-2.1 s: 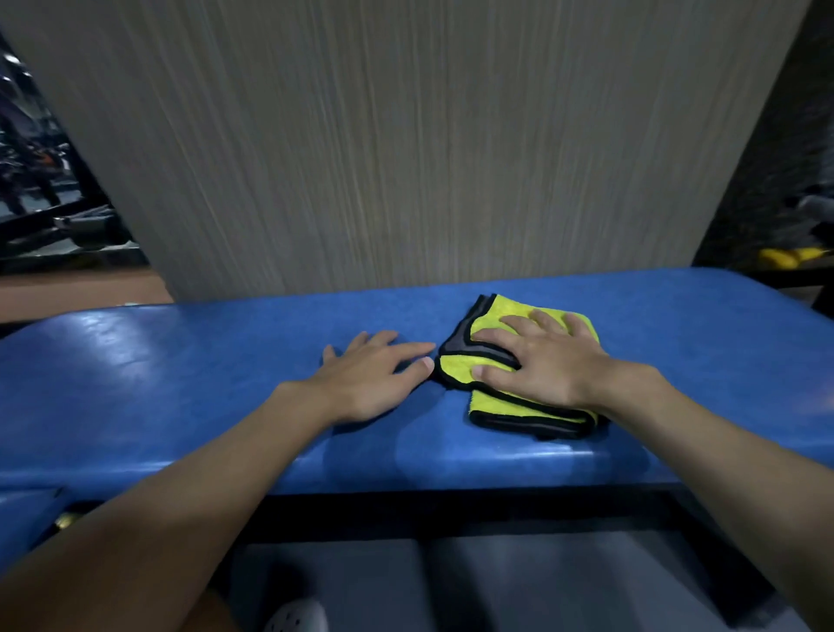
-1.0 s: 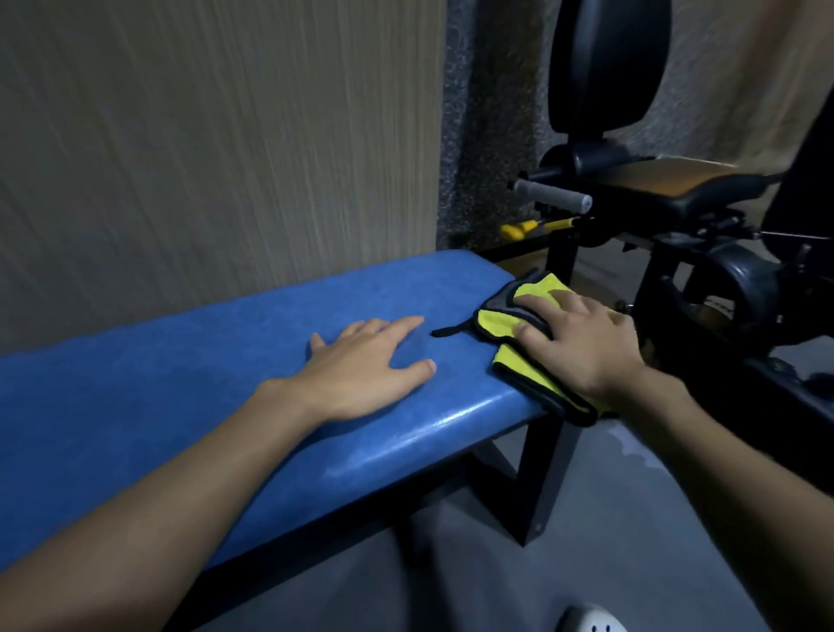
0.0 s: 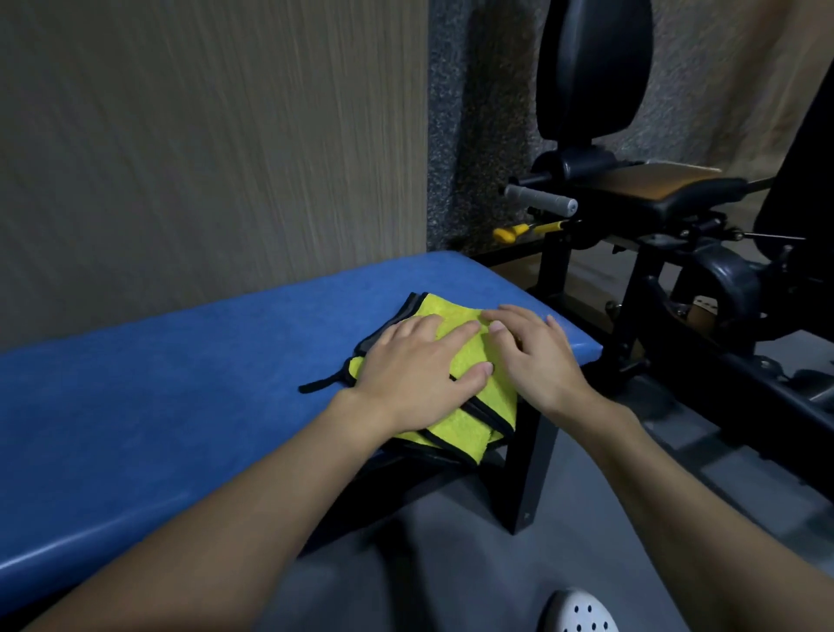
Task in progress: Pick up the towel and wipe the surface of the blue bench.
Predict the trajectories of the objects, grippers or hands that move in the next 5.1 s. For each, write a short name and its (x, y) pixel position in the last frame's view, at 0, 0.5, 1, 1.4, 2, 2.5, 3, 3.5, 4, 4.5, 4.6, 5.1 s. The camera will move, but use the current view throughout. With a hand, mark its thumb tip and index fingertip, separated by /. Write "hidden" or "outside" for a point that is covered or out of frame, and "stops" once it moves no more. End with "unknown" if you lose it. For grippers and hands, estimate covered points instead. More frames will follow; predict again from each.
yellow towel with black trim: (440, 378) (311, 412) (199, 453) (6, 529) outside outside outside outside outside outside outside outside
left hand: (486, 363)/(477, 314) (374, 390)/(359, 341) (252, 445)/(267, 371) (63, 511)/(110, 419) outside outside outside unknown
right hand: (495, 323)/(481, 310) (391, 339)/(390, 341) (328, 377)/(344, 363) (165, 427)/(205, 396) outside outside outside unknown

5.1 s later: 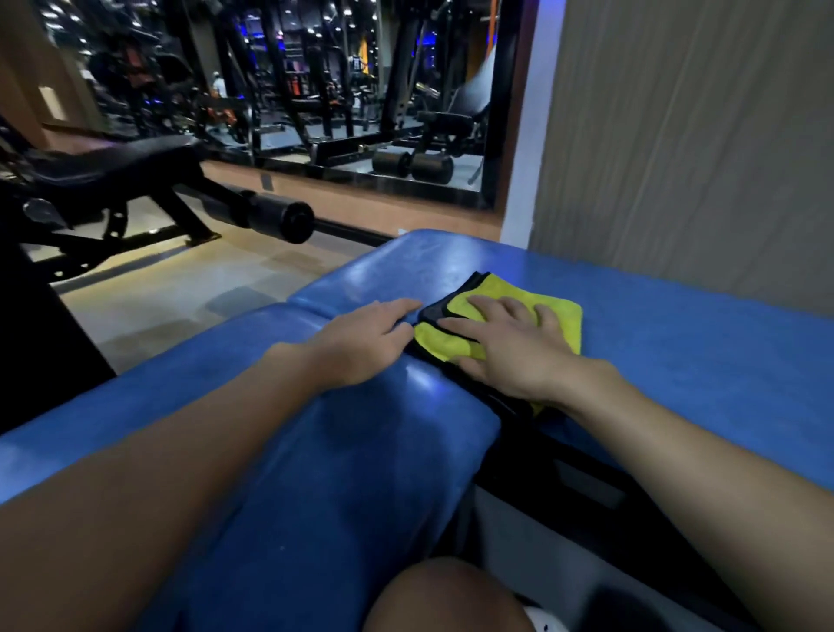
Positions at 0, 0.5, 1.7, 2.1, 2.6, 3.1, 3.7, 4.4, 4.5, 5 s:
yellow towel with black trim: (502, 339) (608, 417) (833, 497) outside outside outside hidden hidden hidden hidden
left hand: (412, 323)/(424, 308) (511, 342)/(518, 334) (628, 454)/(652, 386) (677, 464)/(702, 396) (806, 528)/(808, 436) outside outside unknown
right hand: (446, 356)/(435, 313) (559, 433)/(556, 346) (702, 491)/(768, 446) outside outside outside unknown

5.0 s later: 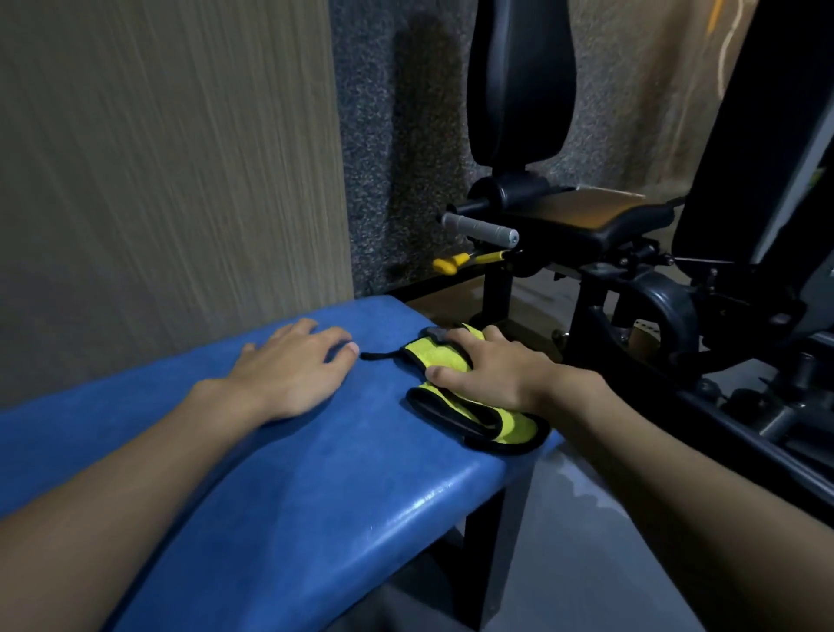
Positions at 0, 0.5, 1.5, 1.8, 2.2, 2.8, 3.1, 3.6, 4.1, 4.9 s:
yellow towel with black trim: (474, 388) (445, 365) (383, 324) (360, 339) (290, 355) (255, 367) (246, 370) (253, 368) (143, 405) outside
left hand: (351, 341)/(350, 341) (334, 370)/(329, 343) (277, 361)/(272, 334) (257, 364)/(257, 332) (185, 385)/(172, 354) (75, 424)/(66, 389) (64, 416)/(73, 386) (27, 443)/outside outside outside
right hand: (425, 369)/(438, 333) (401, 351)/(419, 317) (340, 307)/(350, 302) (305, 340)/(314, 323) (224, 359)/(233, 335) (183, 372)/(187, 346) (192, 373)/(192, 349) (211, 381)/(226, 368) (73, 420)/(109, 398) outside

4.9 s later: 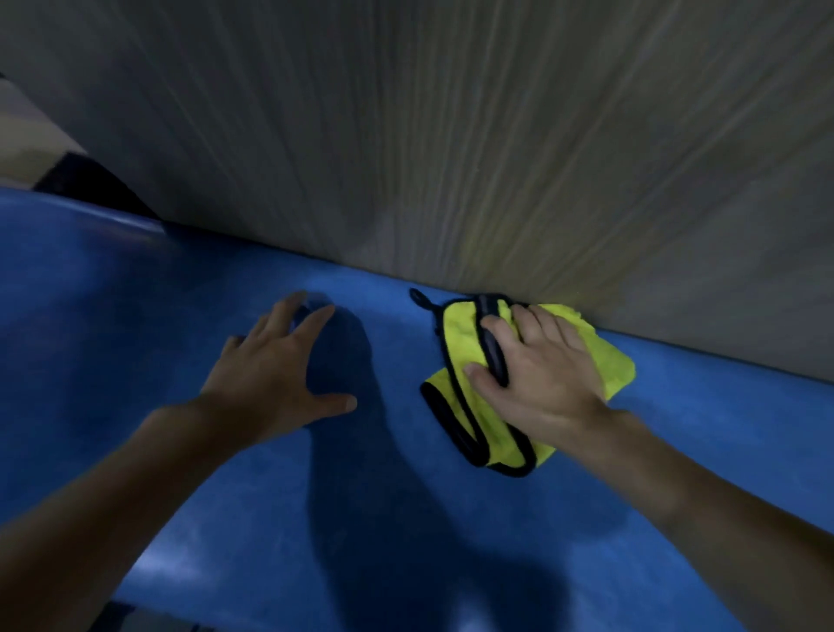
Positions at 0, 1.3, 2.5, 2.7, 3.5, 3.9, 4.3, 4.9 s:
yellow towel with black trim: (519, 381) (237, 316) (40, 223) (27, 219) outside outside outside outside
left hand: (358, 400)/(327, 297) (32, 390)/outside outside outside outside outside outside outside
right hand: (468, 360)/(486, 319) (173, 316)/(210, 270) outside/(21, 191) outside outside outside outside outside

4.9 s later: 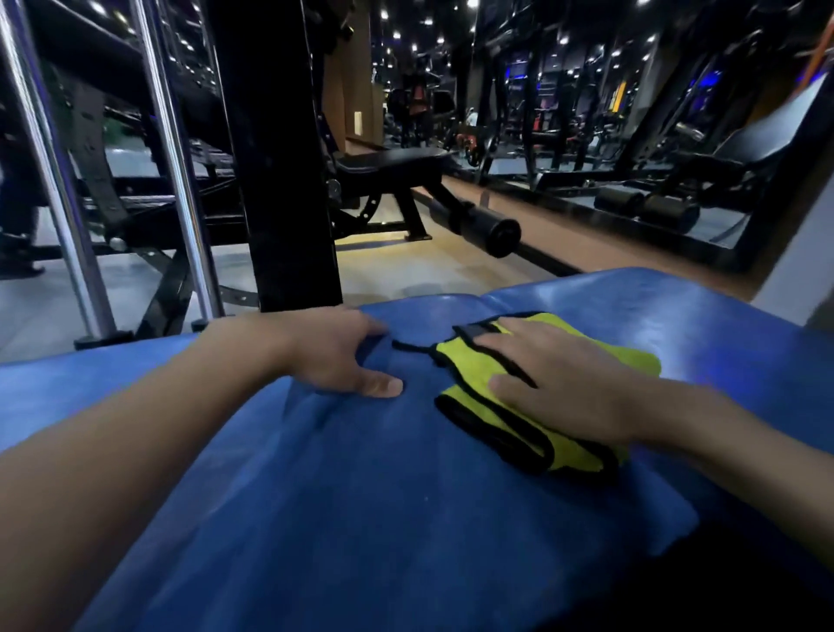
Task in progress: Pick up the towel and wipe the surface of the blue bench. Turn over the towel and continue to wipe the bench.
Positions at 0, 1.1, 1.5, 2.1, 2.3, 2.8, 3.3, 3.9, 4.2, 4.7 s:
yellow towel with black trim: (540, 390) (578, 436) (509, 346) (501, 341) (549, 398) (572, 437) (458, 321) (529, 426) (533, 471) (539, 456)
left hand: (403, 389)/(392, 357) (410, 386)/(401, 347) (421, 411)/(379, 366) (426, 421)/(381, 368) (430, 422)/(384, 377) (405, 458)/(368, 364) (392, 457)/(368, 364) (385, 448)/(361, 381) (352, 506)/(339, 416) (360, 495)/(344, 412)
right hand: (488, 374)/(469, 332) (519, 428)/(515, 364) (465, 334)/(468, 302) (468, 331)/(461, 304) (511, 389)/(494, 346) (523, 442)/(507, 370) (424, 307)/(430, 284) (484, 420)/(474, 369) (553, 384)/(538, 350) (571, 405)/(591, 368)

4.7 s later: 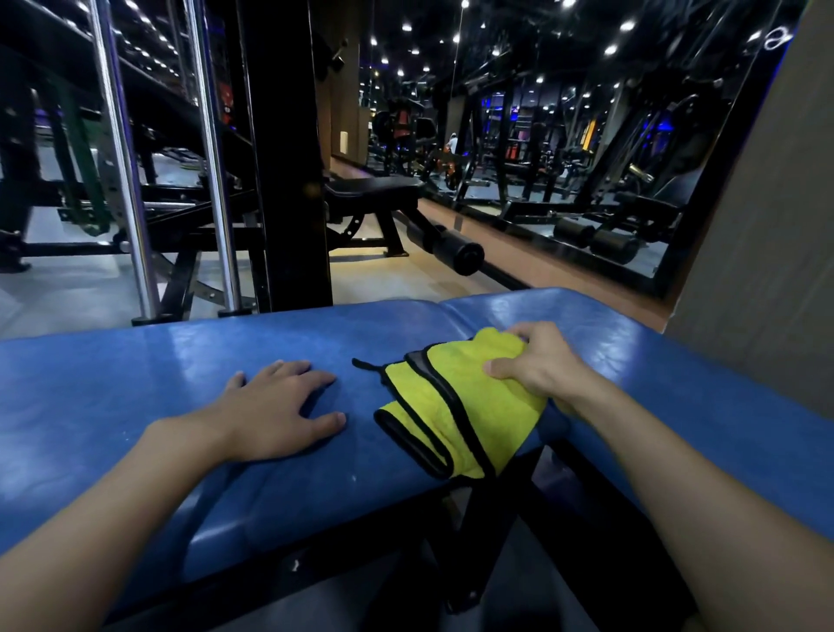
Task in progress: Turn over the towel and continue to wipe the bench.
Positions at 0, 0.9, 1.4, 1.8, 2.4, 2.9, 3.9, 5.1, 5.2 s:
yellow towel with black trim: (461, 401) (448, 324) (393, 309) (373, 397) (370, 381) (353, 382) (388, 324) (382, 394) (373, 404)
left hand: (347, 410)/(336, 368) (432, 319)/(403, 311) (371, 211)/(360, 184) (372, 446)/(378, 378) (351, 429)/(338, 429) (297, 360)/(302, 336) (316, 318)/(325, 290) (279, 391)/(326, 371) (269, 407)/(319, 396)
right hand: (481, 367)/(497, 347) (462, 263)/(468, 251) (455, 197)/(448, 196) (424, 433)/(406, 397) (422, 434)/(416, 424) (368, 349)/(389, 364) (431, 283)/(411, 249) (415, 354)/(416, 351) (404, 363)/(413, 365)

